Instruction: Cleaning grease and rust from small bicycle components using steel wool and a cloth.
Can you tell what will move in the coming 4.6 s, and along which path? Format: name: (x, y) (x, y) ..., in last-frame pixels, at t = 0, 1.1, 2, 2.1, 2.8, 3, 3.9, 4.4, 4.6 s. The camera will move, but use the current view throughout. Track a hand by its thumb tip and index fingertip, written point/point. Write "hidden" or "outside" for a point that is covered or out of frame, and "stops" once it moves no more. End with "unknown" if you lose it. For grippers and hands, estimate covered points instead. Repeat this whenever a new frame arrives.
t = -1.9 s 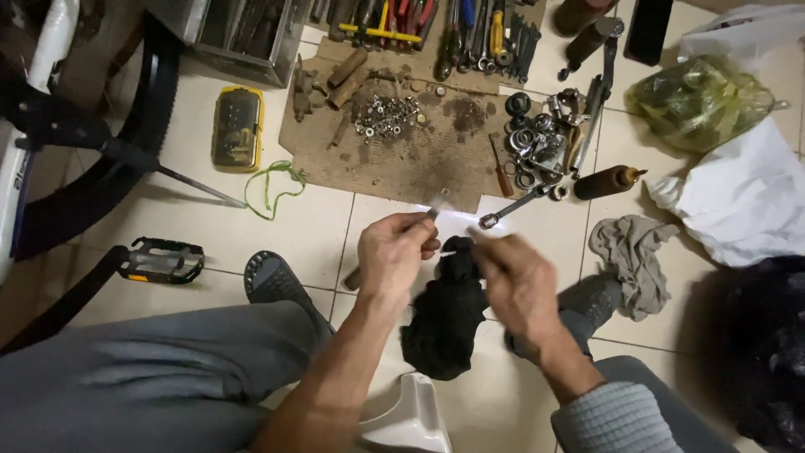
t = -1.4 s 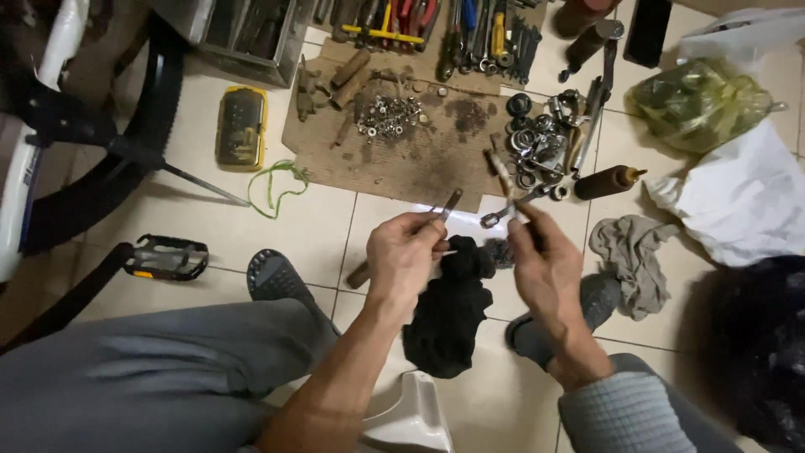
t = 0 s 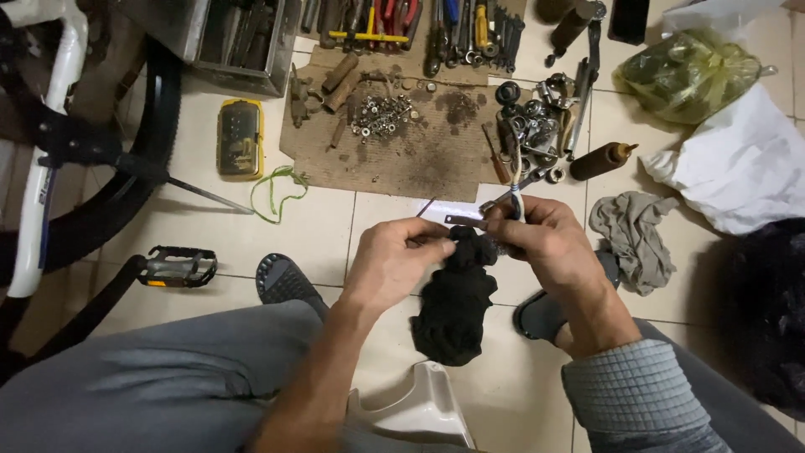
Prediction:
small flat metal strip: (467, 221) (427, 210) (485, 244) (486, 243) (470, 222) (463, 223) (469, 215) (492, 234) (479, 245)
white and blue toothbrush: (517, 186) (459, 230) (564, 197) (570, 196) (513, 232) (511, 231) (539, 218) (536, 217) (521, 231)
left hand: (447, 248)/(445, 235) (422, 217)/(427, 222) (465, 251)/(470, 259) (466, 250)/(472, 260) (458, 241)/(462, 235) (453, 239)/(457, 232) (457, 235)/(457, 228) (470, 248)/(462, 233) (471, 237)/(460, 225)
right hand: (486, 224)/(490, 227) (475, 251)/(470, 249) (510, 229)/(504, 221) (511, 228)/(507, 225) (513, 246)/(501, 243) (511, 246)/(500, 247) (496, 246)/(495, 238) (486, 247)/(489, 244) (477, 263)/(481, 258)

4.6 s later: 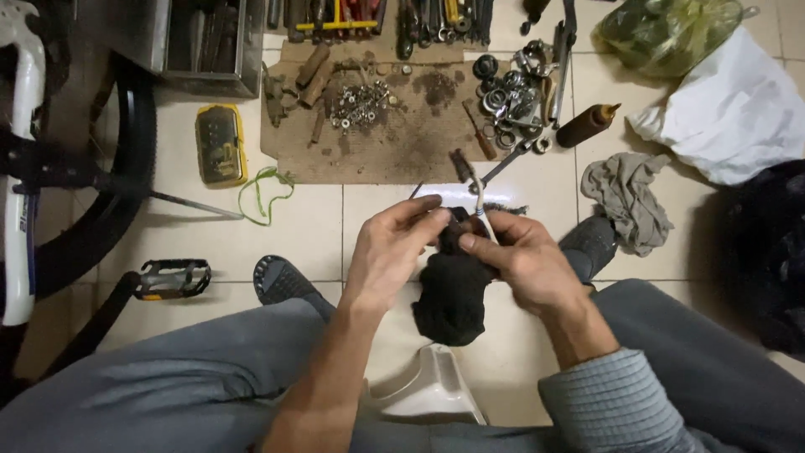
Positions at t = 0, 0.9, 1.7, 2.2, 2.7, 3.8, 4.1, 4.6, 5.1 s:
small flat metal strip: (457, 223) (424, 193) (429, 191) (421, 193) (365, 183) (395, 189) (424, 196) (418, 189) (392, 190)
white and blue toothbrush: (481, 204) (463, 202) (483, 196) (463, 202) (480, 203) (464, 145) stops
large black cloth: (450, 299) (450, 299) (450, 299) (450, 299) (450, 299) (445, 282) (453, 264) (454, 301) (454, 313)
small black cloth: (453, 234) (453, 234) (453, 234) (453, 234) (453, 234) (453, 234) (462, 210) (442, 191) (442, 185)
left hand: (447, 216)/(438, 204) (416, 204)/(415, 198) (416, 197)/(418, 186) (406, 201)/(413, 206) (358, 197)/(358, 197) (387, 203)/(387, 204) (412, 210)/(410, 208) (406, 207)/(405, 204) (379, 206)/(382, 205)
right hand: (456, 241)/(460, 236) (467, 228)/(462, 223) (494, 216)/(484, 230) (478, 216)/(474, 217) (485, 222)/(495, 215) (472, 247)/(471, 249) (497, 222)/(485, 207) (465, 285)/(462, 275) (442, 226)/(454, 199)

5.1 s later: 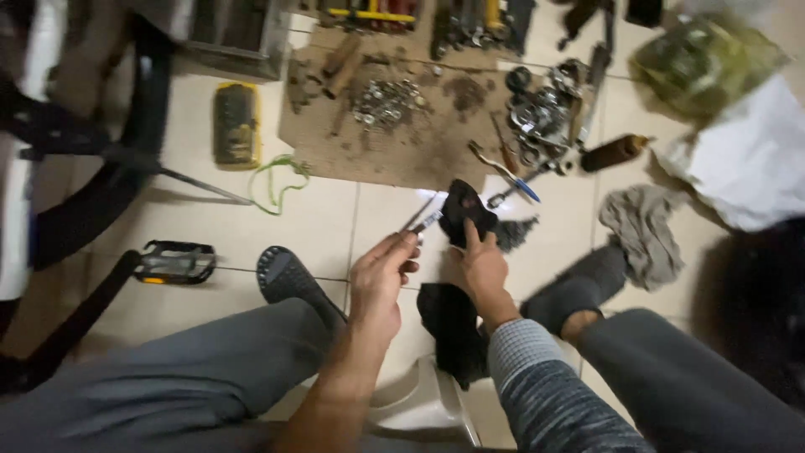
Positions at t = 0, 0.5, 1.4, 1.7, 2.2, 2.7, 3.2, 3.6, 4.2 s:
small flat metal strip: (425, 223) (424, 208) hidden hidden (478, 254) hidden hidden hidden hidden
small black cloth: (464, 214) (463, 215) (483, 246) (501, 259) (545, 271) (497, 295) (480, 307) (479, 309) (496, 309)
left hand: (411, 239)/(412, 235) (416, 224)/(414, 222) (469, 272)/(469, 265) (476, 285)/(478, 277) (460, 272)/(463, 265) (471, 284)/(473, 274) (465, 277)/(464, 266) (464, 283)/(464, 270) (466, 284)/(464, 271)
right hand: (456, 253)/(470, 227) (493, 222)/(497, 205) (503, 246)/(516, 235) (523, 244)/(527, 250) (569, 244)/(576, 233) (526, 246)/(511, 255) (502, 258)/(492, 271) (498, 261)/(491, 276) (500, 264)/(505, 268)

